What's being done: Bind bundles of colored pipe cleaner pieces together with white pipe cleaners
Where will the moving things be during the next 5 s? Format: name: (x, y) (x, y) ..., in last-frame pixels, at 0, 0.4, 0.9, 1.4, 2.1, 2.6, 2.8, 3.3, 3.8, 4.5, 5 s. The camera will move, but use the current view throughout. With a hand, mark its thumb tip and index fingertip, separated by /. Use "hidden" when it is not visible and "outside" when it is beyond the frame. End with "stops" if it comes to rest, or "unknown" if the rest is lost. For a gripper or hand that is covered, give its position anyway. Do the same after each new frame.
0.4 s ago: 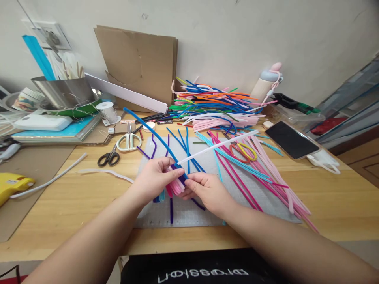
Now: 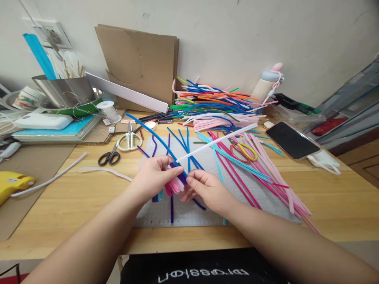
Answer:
bundle of colored pipe cleaner pieces on a white stem: (176, 180) (176, 180) (177, 181) (177, 185) (177, 185) (176, 184) (177, 184) (176, 180) (176, 180) (181, 190) (180, 190)
left hand: (184, 169)/(176, 172) (185, 171)/(178, 174) (186, 171)/(180, 173) (189, 174)/(181, 179) (188, 174)/(180, 177) (187, 171)/(179, 175) (186, 171)/(180, 175) (184, 167)/(179, 171) (185, 168)/(178, 171) (190, 180)/(182, 188) (188, 181)/(182, 179)
right hand: (184, 176)/(186, 184) (182, 181)/(184, 190) (184, 181)/(191, 191) (187, 179)/(185, 182) (187, 182)/(185, 183) (184, 185)/(190, 198) (186, 183)/(191, 197) (186, 182)/(187, 195) (185, 182)/(186, 195) (189, 176)/(190, 176) (187, 178)/(187, 175)

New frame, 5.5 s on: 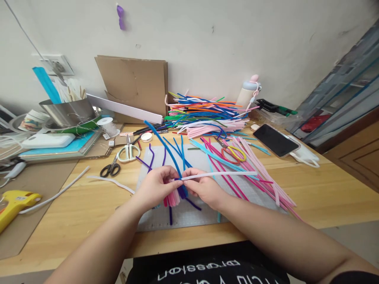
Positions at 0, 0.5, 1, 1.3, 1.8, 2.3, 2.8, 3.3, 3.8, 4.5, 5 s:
bundle of colored pipe cleaner pieces on a white stem: (176, 192) (172, 192) (175, 196) (174, 198) (174, 200) (173, 200) (176, 199) (176, 198) (175, 199) (174, 197) (171, 183)
left hand: (182, 182)/(177, 183) (182, 178)/(176, 179) (183, 185)/(179, 186) (180, 186)/(179, 187) (183, 188)/(179, 187) (181, 187)/(179, 186) (182, 191)/(185, 190) (185, 186)/(183, 184) (185, 185)/(181, 183) (184, 180)/(183, 176) (172, 168)/(169, 165)
right hand: (182, 181)/(183, 180) (181, 191)/(194, 200) (185, 183)/(182, 182) (184, 185)/(184, 185) (183, 188)/(183, 184) (182, 184)/(183, 186) (181, 195)/(184, 189) (182, 189)/(187, 188) (180, 187)/(186, 188) (180, 186)/(184, 188) (180, 185)/(182, 180)

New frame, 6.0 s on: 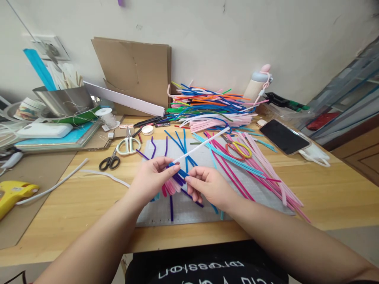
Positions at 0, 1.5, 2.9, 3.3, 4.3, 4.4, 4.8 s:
left hand: (183, 167)/(179, 168) (182, 170)/(179, 173) (180, 173)/(178, 176) (185, 179)/(180, 179) (185, 176)/(174, 170) (186, 176)/(171, 169) (183, 172)/(178, 172)
right hand: (183, 179)/(187, 184) (185, 179)/(188, 177) (193, 182)/(193, 178) (185, 182)/(188, 184) (183, 181)/(186, 189) (183, 181)/(186, 189) (186, 172)/(186, 183)

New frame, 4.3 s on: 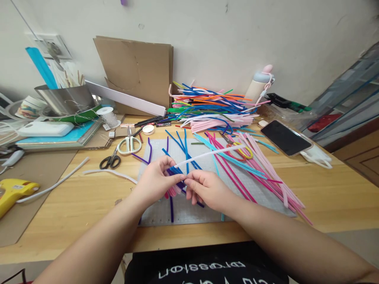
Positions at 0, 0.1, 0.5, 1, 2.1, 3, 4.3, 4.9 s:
bundle of colored pipe cleaner pieces on a white stem: (176, 182) (176, 182) (174, 182) (174, 182) (176, 187) (178, 190) stops
left hand: (186, 176)/(175, 170) (187, 176)/(172, 168) (184, 172)/(179, 172) (184, 173)/(179, 172) (185, 177)/(179, 185) (186, 179)/(184, 182) (183, 185)/(186, 184) (183, 186)/(187, 185)
right hand: (184, 181)/(186, 189) (184, 181)/(186, 189) (187, 172)/(186, 183) (182, 178)/(186, 189) (193, 180)/(190, 181) (187, 180)/(189, 179) (185, 183)/(190, 189) (185, 191)/(191, 190)

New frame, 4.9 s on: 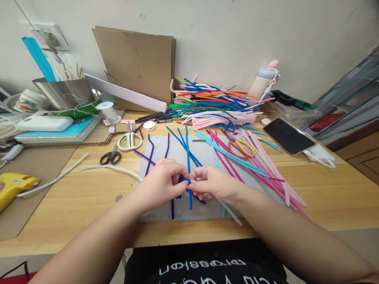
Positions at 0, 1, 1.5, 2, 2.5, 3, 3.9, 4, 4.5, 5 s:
bundle of colored pipe cleaner pieces on a white stem: (182, 186) (181, 187) (182, 193) (181, 191) (180, 193) (180, 189) (183, 185) (183, 186) (180, 188) (178, 194)
left hand: (185, 183)/(189, 181) (187, 179)/(189, 177) (189, 188)/(190, 185) (188, 181)/(187, 180) (191, 183)/(187, 185) (188, 179)/(185, 180) (186, 181)/(186, 182) (188, 182)/(186, 183) (186, 180)/(184, 180) (187, 185)/(182, 189)
right hand: (186, 187)/(192, 186) (189, 181)/(194, 181) (191, 185)/(191, 185) (188, 182)/(192, 182) (190, 184)/(191, 184) (194, 180)/(192, 180) (188, 181)/(191, 180) (187, 181)/(191, 180) (187, 178)/(190, 177) (187, 185)/(190, 183)

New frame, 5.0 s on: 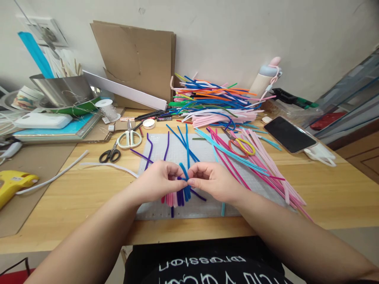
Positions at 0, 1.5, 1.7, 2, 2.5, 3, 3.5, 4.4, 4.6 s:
bundle of colored pipe cleaner pieces on a white stem: (178, 192) (176, 185) (175, 183) (175, 183) (174, 187) (171, 196) (171, 200) (173, 189) (174, 188)
scissors with red and yellow handles: (239, 141) (238, 137) (245, 136) (248, 130) (232, 171) (216, 184) (208, 186) (237, 137) (235, 135)
left hand: (186, 184)/(182, 187) (184, 177)/(178, 181) (184, 173)/(178, 178) (184, 172)/(179, 178) (185, 174)/(179, 178) (187, 185)/(180, 188) (188, 190)/(183, 191) (187, 177)/(183, 178) (185, 175)/(183, 175)
right hand: (187, 183)/(190, 182) (241, 148)/(245, 149) (241, 142)/(246, 142) (247, 122)/(245, 135) (227, 171)/(233, 166) (215, 204)/(223, 184) (206, 206)/(214, 188) (229, 141)/(238, 146) (221, 143)/(222, 144)

